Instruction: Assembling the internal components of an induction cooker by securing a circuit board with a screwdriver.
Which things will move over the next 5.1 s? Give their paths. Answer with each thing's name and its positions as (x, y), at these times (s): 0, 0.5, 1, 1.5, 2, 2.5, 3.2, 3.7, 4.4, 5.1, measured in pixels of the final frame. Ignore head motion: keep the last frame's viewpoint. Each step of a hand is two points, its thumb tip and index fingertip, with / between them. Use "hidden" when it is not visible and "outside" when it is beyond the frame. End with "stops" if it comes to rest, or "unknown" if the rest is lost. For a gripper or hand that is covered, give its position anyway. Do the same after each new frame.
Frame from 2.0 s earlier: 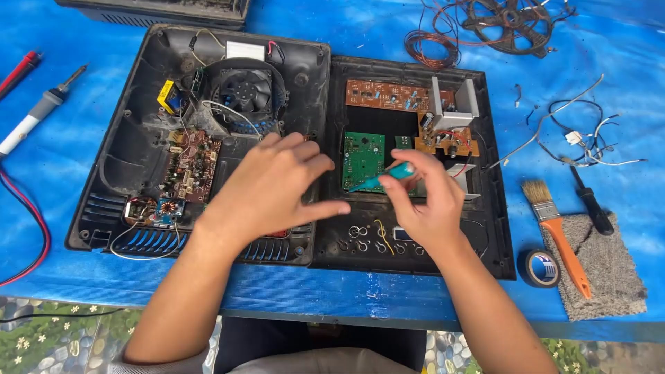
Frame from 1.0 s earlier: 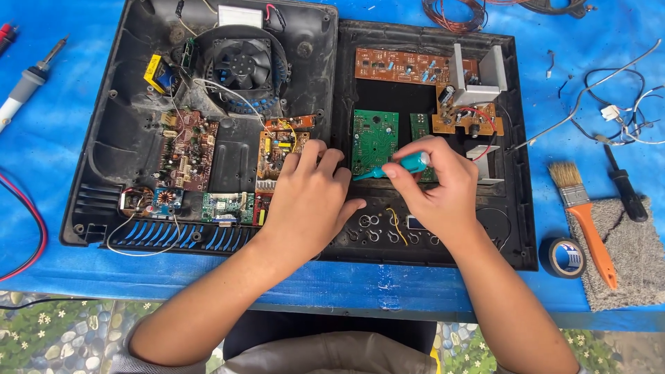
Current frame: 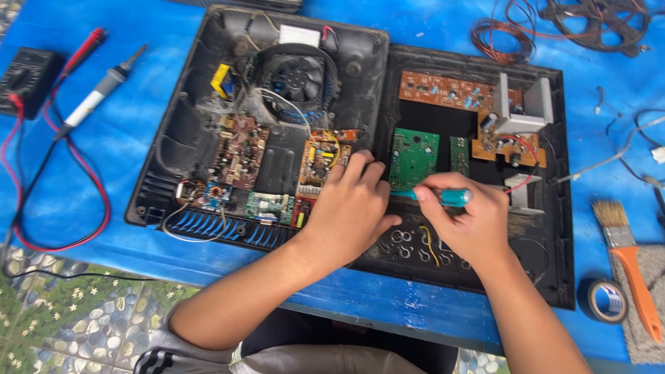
teal tester screwdriver: (428, 195) (433, 197) (434, 195) (431, 197) (456, 199) (442, 199) (443, 196) (452, 186) stops
left hand: (393, 224)/(378, 191) (397, 225)/(375, 197) (415, 227)/(384, 213) (417, 236)/(397, 220) (397, 238)/(396, 166) (393, 227)/(400, 169) (391, 225)/(396, 168) (392, 225)/(398, 173) stops
right hand: (422, 184)/(423, 190) (427, 188)/(430, 191) (428, 186)/(429, 187) (422, 186)/(424, 193) (451, 184)/(453, 191) (435, 186)/(443, 194) (432, 180)/(443, 189) (444, 165)/(451, 182) (438, 169)/(449, 180) (437, 171)/(450, 177)

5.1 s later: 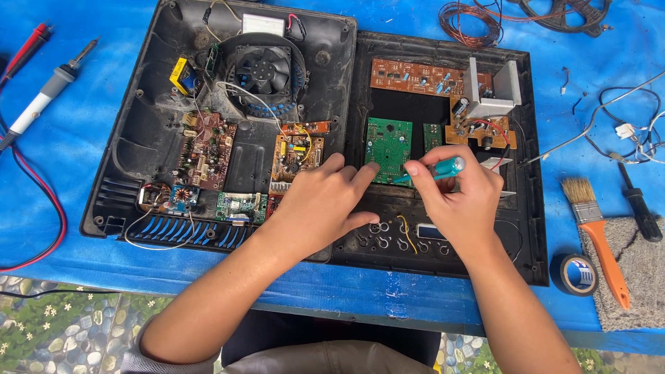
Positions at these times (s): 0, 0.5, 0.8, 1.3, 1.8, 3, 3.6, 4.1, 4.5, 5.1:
teal tester screwdriver: (426, 172) (437, 173) (433, 171) (434, 171) (428, 164) (423, 157) (425, 158) (432, 142) (425, 142) (420, 144)
right hand: (411, 162)/(425, 168) (423, 154)/(435, 168) (420, 153)/(432, 169) (420, 152)/(432, 168) (421, 154)/(425, 158) (414, 153)/(419, 150) (412, 155)/(418, 152) (424, 141)/(424, 129) (424, 149)/(422, 131) (419, 154)/(416, 133)

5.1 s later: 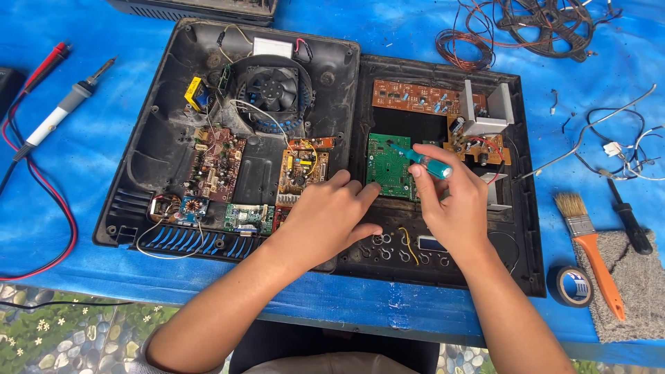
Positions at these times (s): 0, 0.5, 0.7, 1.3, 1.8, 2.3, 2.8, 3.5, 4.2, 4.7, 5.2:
teal tester screwdriver: (422, 160) (420, 162) (425, 156) (425, 157) (424, 160) (423, 162) (427, 162) (441, 167) (439, 170) (436, 173) (436, 175)
right hand: (421, 169)/(418, 150) (420, 168)/(415, 152) (426, 163)/(422, 145) (425, 166)/(420, 150) (425, 167)/(421, 152) (423, 169)/(418, 156) (424, 169)/(422, 154) (438, 165)/(435, 160) (432, 168)/(430, 163) (433, 171)/(428, 166) (435, 173)/(430, 167)

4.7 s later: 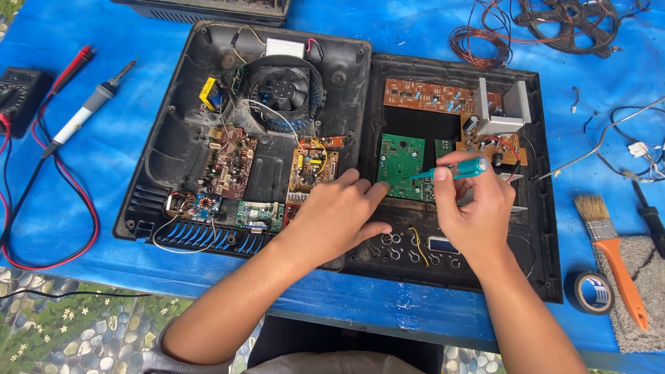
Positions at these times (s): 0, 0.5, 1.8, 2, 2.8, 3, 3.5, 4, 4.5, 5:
teal tester screwdriver: (447, 171) (447, 173) (452, 169) (452, 169) (448, 175) (429, 181) (424, 183) (431, 176) (425, 165) (433, 157)
right hand: (444, 170)/(438, 165) (445, 171)/(440, 165) (453, 167)/(446, 159) (453, 165)/(448, 157) (445, 170)/(439, 167) (427, 179)/(423, 174) (419, 182)/(415, 179) (423, 175)/(429, 169) (424, 170)/(426, 156) (434, 164)/(433, 151)

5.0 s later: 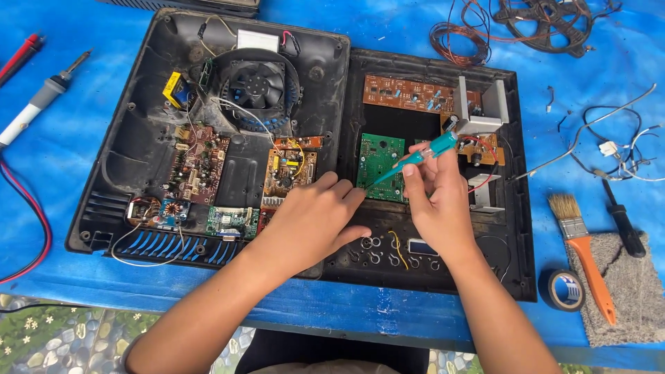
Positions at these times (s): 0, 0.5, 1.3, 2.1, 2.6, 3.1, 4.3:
left hand: (361, 233)/(358, 200) (364, 230)/(364, 188) (376, 233)/(370, 187) stops
right hand: (413, 167)/(412, 154) (417, 161)/(415, 149) (420, 163)/(419, 152) (422, 162)/(430, 146) stops

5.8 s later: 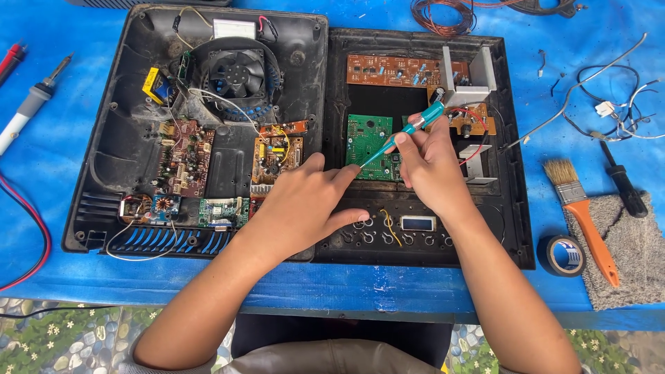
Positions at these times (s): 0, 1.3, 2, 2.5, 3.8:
right hand: (407, 138)/(409, 126) (408, 137)/(412, 125) (400, 138)/(408, 121) (393, 144)/(402, 126) (395, 146)/(402, 128)

